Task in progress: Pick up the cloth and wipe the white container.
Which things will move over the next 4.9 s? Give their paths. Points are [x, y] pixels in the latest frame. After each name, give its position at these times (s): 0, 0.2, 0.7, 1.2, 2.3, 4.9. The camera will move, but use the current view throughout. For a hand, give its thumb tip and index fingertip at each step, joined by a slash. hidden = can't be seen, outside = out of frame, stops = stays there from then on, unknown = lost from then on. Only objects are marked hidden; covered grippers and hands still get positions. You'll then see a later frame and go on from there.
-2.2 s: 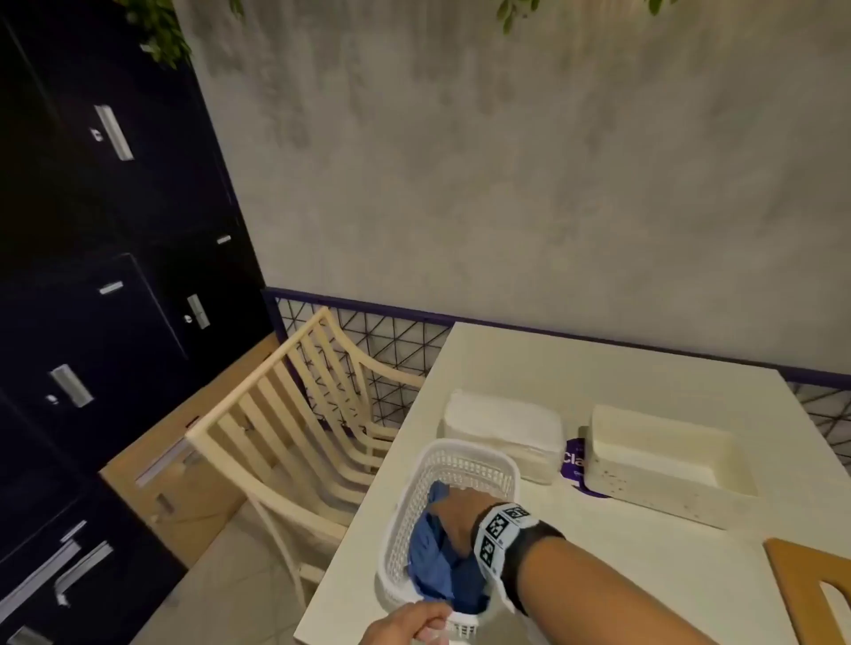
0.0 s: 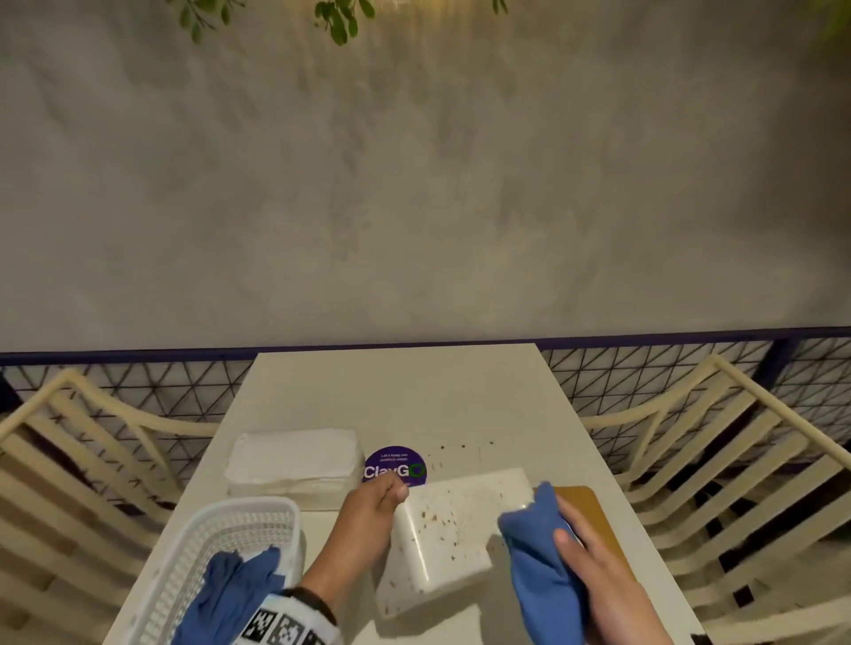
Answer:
blue cloth: [543, 565] [426, 547] [415, 529] [387, 516] [388, 507] [351, 505]
white rectangular container: [455, 535] [476, 568] [443, 555] [436, 520] [394, 483] [406, 491]
left hand: [401, 481]/[396, 508] [389, 508]/[386, 539] [343, 513]/[350, 552] [326, 488]/[334, 525] [274, 468]/[291, 500] [302, 469]/[279, 516]
right hand: [543, 503]/[544, 490] [416, 571]/[402, 528] [410, 549]/[389, 514] [387, 537]/[369, 507] [412, 517]/[377, 511] [385, 472]/[348, 495]

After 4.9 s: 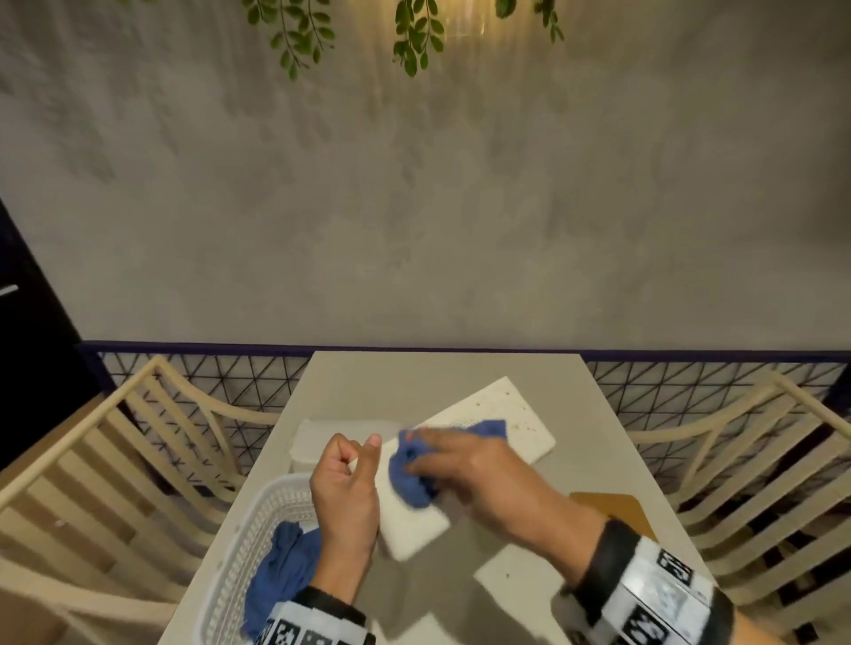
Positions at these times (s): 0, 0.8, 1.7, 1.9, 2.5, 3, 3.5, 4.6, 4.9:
blue cloth: [418, 468] [416, 476] [456, 421] [462, 465] [470, 453] [436, 477] [469, 425] [454, 460] [497, 486]
white rectangular container: [461, 465] [464, 458] [444, 466] [447, 473] [442, 462] [456, 455] [438, 464] [480, 495] [473, 503]
left hand: [371, 440]/[355, 475] [372, 436]/[354, 469] [377, 436]/[355, 475] [371, 446]/[352, 484] [371, 437]/[353, 471] [369, 433]/[351, 467] [367, 436]/[347, 471] [435, 470]/[443, 485] [431, 465]/[435, 486]
right hand: [449, 441]/[413, 462] [442, 477]/[411, 545] [482, 427]/[448, 421] [481, 460]/[456, 467] [490, 453]/[472, 461] [451, 491]/[437, 502] [494, 433]/[456, 422] [475, 450]/[441, 426] [514, 492]/[480, 458]

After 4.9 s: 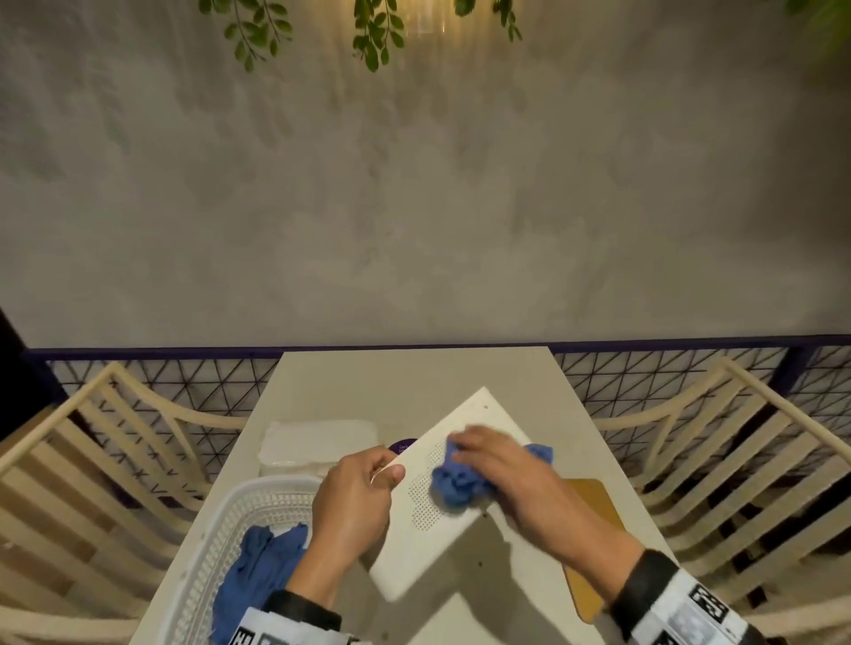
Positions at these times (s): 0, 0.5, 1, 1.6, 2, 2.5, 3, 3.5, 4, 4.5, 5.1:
blue cloth: [464, 476] [446, 505] [454, 436] [492, 430] [468, 445] [464, 465] [462, 439] [479, 426] [487, 441] [464, 390] [446, 442]
white rectangular container: [441, 495] [439, 490] [435, 505] [430, 513] [433, 521] [430, 495] [433, 497] [436, 499] [417, 480] [417, 485] [467, 546]
left hand: [399, 459]/[403, 480] [386, 453]/[392, 476] [389, 456]/[399, 479] [386, 465]/[403, 479] [385, 468]/[404, 480] [372, 456]/[389, 466] [377, 453]/[392, 471] [385, 455]/[400, 467] [358, 448]/[380, 454] [349, 449]/[369, 466] [432, 497]/[436, 505]
right hand: [480, 481]/[447, 449] [465, 505]/[426, 479] [473, 454]/[446, 425] [448, 475]/[420, 446] [474, 454]/[446, 438] [464, 484]/[421, 497] [448, 469]/[405, 469] [497, 439]/[456, 423] [481, 474]/[443, 478] [475, 397]/[445, 373] [443, 442]/[420, 425]

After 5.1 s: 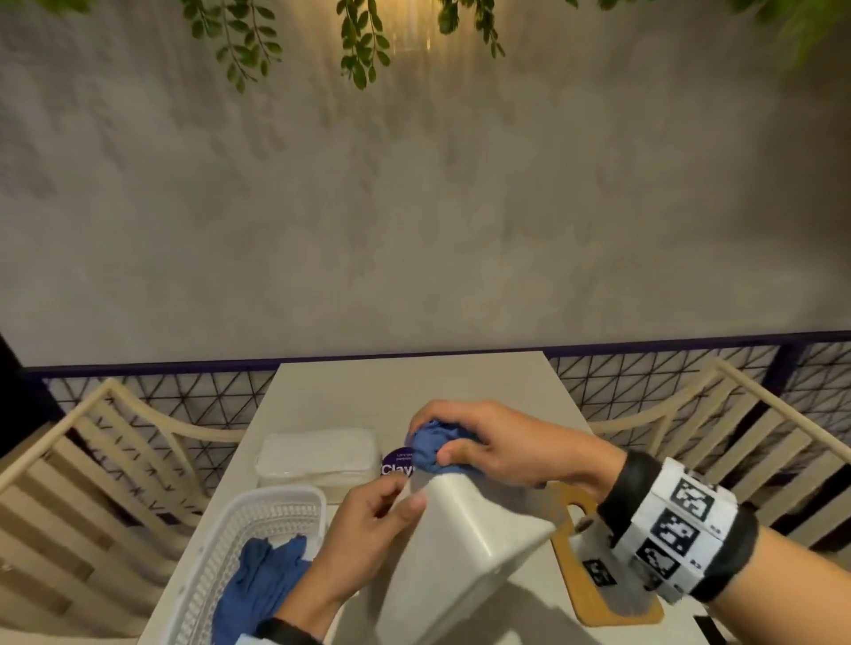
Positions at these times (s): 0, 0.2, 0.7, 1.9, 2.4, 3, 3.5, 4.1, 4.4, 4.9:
blue cloth: [437, 447] [421, 445] [466, 501] [436, 476] [396, 446] [398, 463] [445, 463] [470, 480] [426, 490] [458, 409]
white rectangular container: [459, 548] [460, 533] [436, 477] [401, 461] [406, 474] [407, 475] [408, 471] [401, 465] [413, 465] [407, 470]
left hand: [423, 500]/[429, 508] [437, 475]/[446, 450] [391, 449]/[387, 472] [365, 430]/[351, 455] [376, 427]/[360, 454] [358, 424]/[354, 454] [369, 424]/[354, 458] [342, 423]/[339, 448] [367, 426]/[358, 451] [348, 434]/[336, 456]
right hand: [434, 446]/[411, 431] [421, 449]/[401, 418] [481, 503]/[438, 471] [453, 469]/[410, 444] [406, 454]/[366, 415] [411, 486]/[365, 446] [452, 460]/[417, 431] [473, 474]/[430, 472] [427, 497]/[388, 470] [455, 420]/[440, 391]

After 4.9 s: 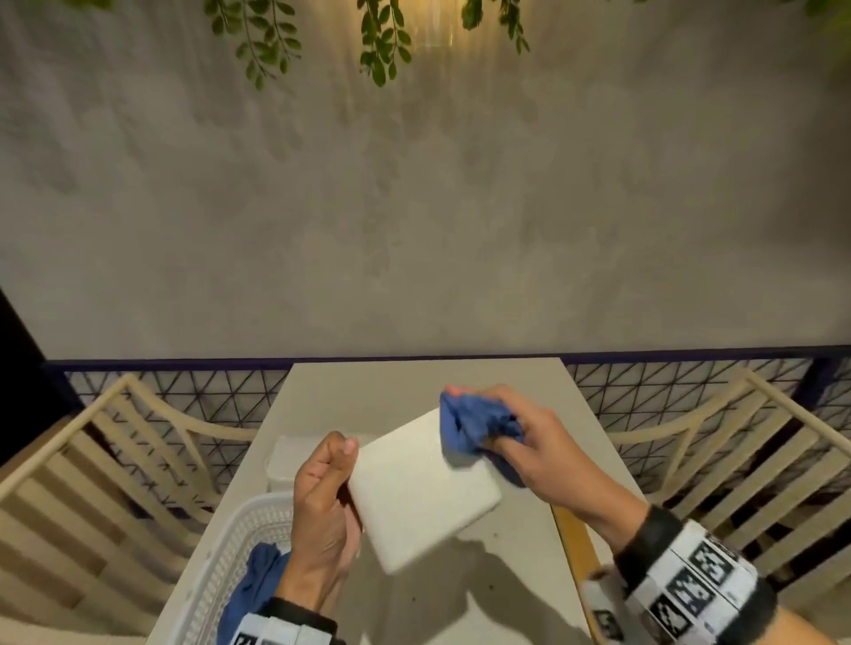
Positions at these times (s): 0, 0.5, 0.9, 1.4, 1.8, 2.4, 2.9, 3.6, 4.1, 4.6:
blue cloth: [476, 424] [481, 448] [432, 436] [446, 537] [452, 486] [474, 490] [454, 545] [444, 461] [428, 531] [464, 489]
white rectangular container: [420, 489] [428, 534] [460, 502] [481, 485] [461, 491] [450, 476] [470, 481] [463, 479] [439, 472] [429, 466]
left hand: [360, 451]/[347, 471] [404, 486]/[397, 503] [418, 467]/[439, 458] [396, 471]/[377, 493] [392, 470]/[378, 499] [372, 457]/[363, 493] [371, 449]/[363, 485] [392, 448]/[371, 484] [343, 438]/[336, 464] [343, 430]/[337, 460]
right hand: [473, 436]/[457, 405] [460, 455]/[465, 438] [429, 450]/[419, 421] [466, 539]/[412, 501] [468, 495]/[423, 452] [487, 494]/[445, 456] [456, 545]/[411, 527] [462, 466]/[426, 426] [432, 536]/[398, 519] [462, 497]/[432, 467]

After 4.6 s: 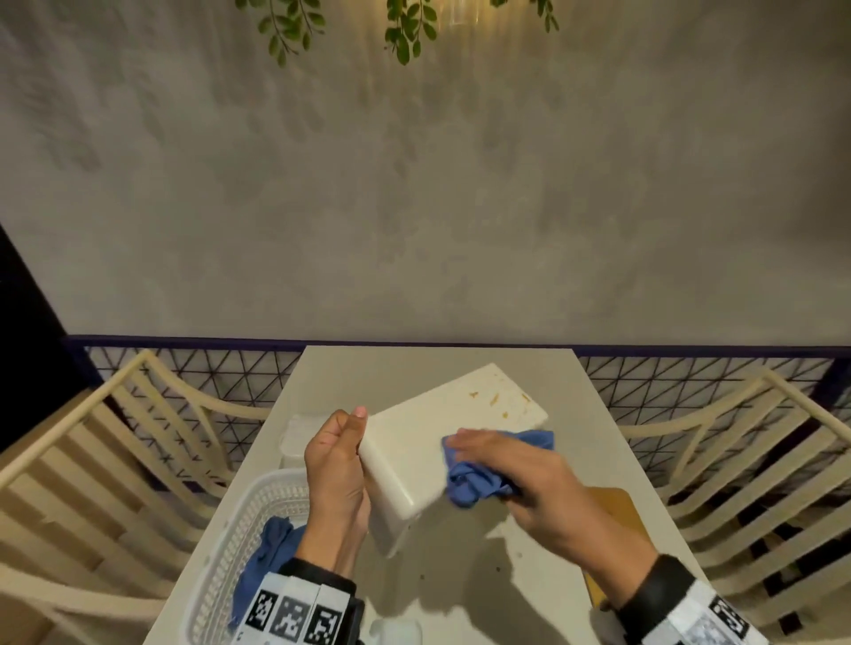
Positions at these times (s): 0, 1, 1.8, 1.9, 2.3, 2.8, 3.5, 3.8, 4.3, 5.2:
blue cloth: [481, 471] [464, 419] [474, 451] [468, 446] [521, 488] [493, 467] [523, 495] [522, 490] [492, 446] [551, 391]
white rectangular container: [445, 447] [470, 463] [451, 502] [453, 491] [460, 499] [460, 511] [460, 500] [456, 491] [456, 499] [473, 495]
left hand: [361, 409]/[355, 437] [386, 440]/[369, 461] [421, 480]/[396, 508] [433, 467]/[426, 489] [441, 446]/[432, 478] [432, 442]/[429, 479] [429, 445]/[437, 472] [422, 439]/[430, 472] [433, 437]/[436, 472] [428, 446]/[442, 458]
right hand: [478, 479]/[450, 447] [473, 432]/[442, 392] [511, 453]/[480, 435] [503, 450]/[473, 432] [522, 493]/[491, 458] [491, 473]/[455, 448] [522, 494]/[485, 495] [516, 491]/[483, 489] [485, 456]/[463, 434] [536, 382]/[527, 349]

